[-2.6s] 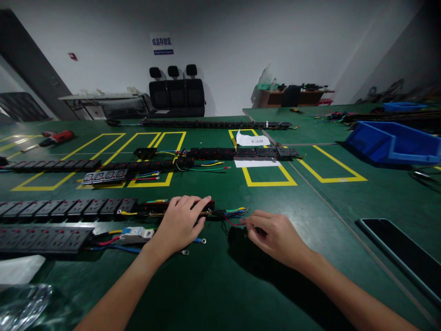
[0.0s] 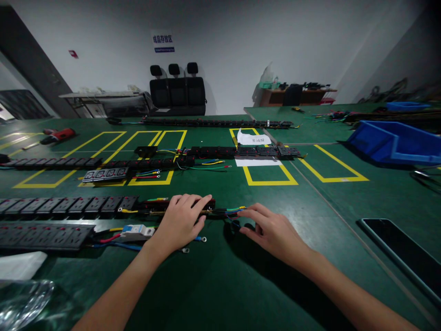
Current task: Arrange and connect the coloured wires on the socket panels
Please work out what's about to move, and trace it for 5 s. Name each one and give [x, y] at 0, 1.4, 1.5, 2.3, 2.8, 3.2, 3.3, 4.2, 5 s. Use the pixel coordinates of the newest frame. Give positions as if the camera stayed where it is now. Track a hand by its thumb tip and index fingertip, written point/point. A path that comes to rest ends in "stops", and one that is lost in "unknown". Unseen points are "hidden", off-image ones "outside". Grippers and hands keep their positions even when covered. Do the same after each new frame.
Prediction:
right hand: [245, 229]/[237, 217] [247, 219]/[252, 228] [247, 219]/[251, 227] [245, 219]/[244, 212] stops

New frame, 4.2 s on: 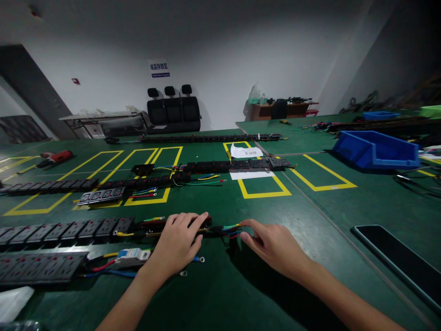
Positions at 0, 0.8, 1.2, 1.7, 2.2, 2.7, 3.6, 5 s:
right hand: [244, 234]/[241, 229] [244, 233]/[241, 229] [244, 234]/[242, 228] [247, 226]/[247, 226] [248, 226]/[247, 230] [247, 224]/[261, 240] [249, 221]/[253, 236] [253, 229]/[245, 225]

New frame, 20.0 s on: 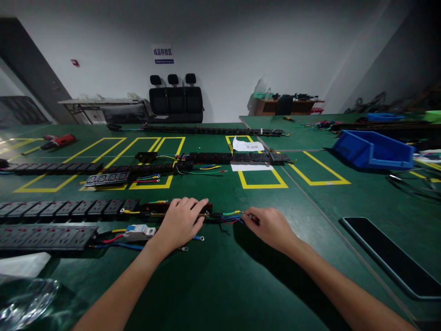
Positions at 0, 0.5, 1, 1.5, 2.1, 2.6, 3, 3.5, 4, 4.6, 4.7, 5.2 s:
right hand: [246, 216]/[246, 222] [246, 216]/[244, 217] [244, 217]/[247, 219] [243, 224]/[250, 231] [244, 216]/[248, 220] [246, 213]/[237, 213] [248, 213]/[237, 214] [244, 216]/[238, 212] [244, 220]/[241, 219] [244, 221]/[245, 222] stops

